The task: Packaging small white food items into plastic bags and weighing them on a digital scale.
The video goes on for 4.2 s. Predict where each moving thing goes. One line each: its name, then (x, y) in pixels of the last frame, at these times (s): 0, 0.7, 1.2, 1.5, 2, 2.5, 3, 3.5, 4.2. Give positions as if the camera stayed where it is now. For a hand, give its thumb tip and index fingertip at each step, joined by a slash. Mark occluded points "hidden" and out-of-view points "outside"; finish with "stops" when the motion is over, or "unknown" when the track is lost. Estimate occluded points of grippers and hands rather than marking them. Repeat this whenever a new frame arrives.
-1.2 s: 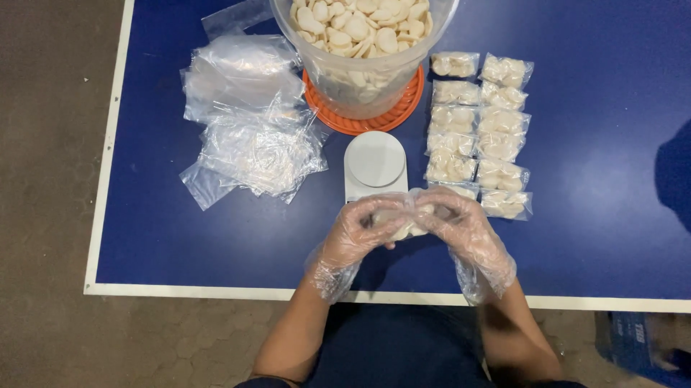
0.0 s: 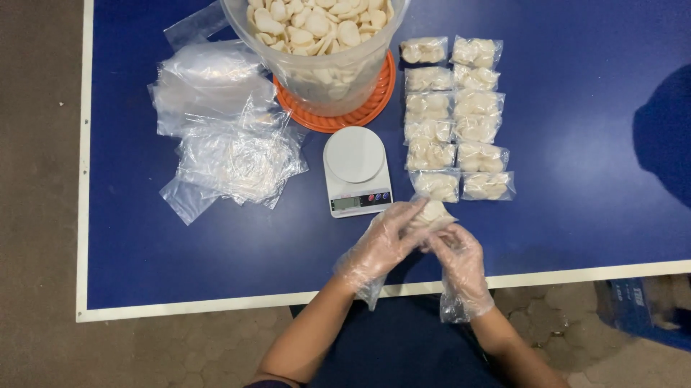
small plastic bag filled with white food pieces: (432, 217) (446, 215) (437, 208) (431, 208) stops
empty clear plastic bag: hidden hidden hidden hidden hidden (217, 168) (347, 183) (387, 202) (386, 230)
left hand: (432, 234)/(429, 200) (430, 227)/(430, 214) (414, 226)/(405, 206) (295, 184)/(293, 186) (251, 168)/(246, 167) (236, 171)/(236, 169) (340, 219)/(334, 210) (336, 209)/(328, 175) (389, 223)/(383, 220)
right hand: (423, 235)/(434, 223) (438, 228)/(450, 203) (443, 224)/(459, 192) (448, 230)/(478, 199) (463, 219)/(476, 207) (466, 224)/(474, 220) (356, 222)/(360, 183) (408, 170)/(403, 160) (399, 198)/(391, 183)

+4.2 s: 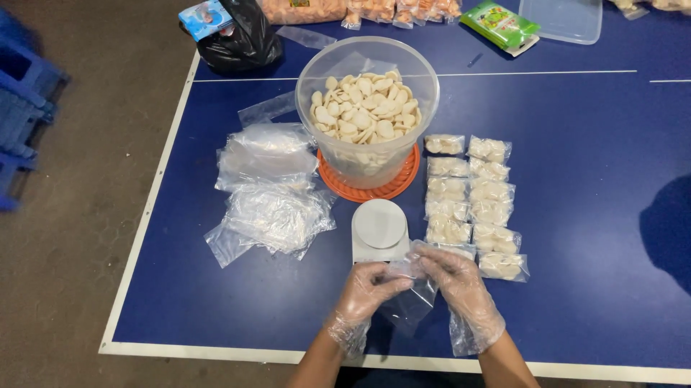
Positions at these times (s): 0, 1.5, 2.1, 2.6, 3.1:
empty clear plastic bag: (408, 290) (411, 258) (381, 197) (360, 192) (363, 194)
left hand: (412, 284)/(406, 280) (407, 252)/(403, 243) (378, 196)/(371, 193) (335, 171)/(351, 169) (356, 183)/(341, 181)
right hand: (422, 261)/(415, 248) (449, 255)/(447, 234) (439, 233)/(443, 217) (375, 217)/(383, 199) (364, 216)/(395, 169)

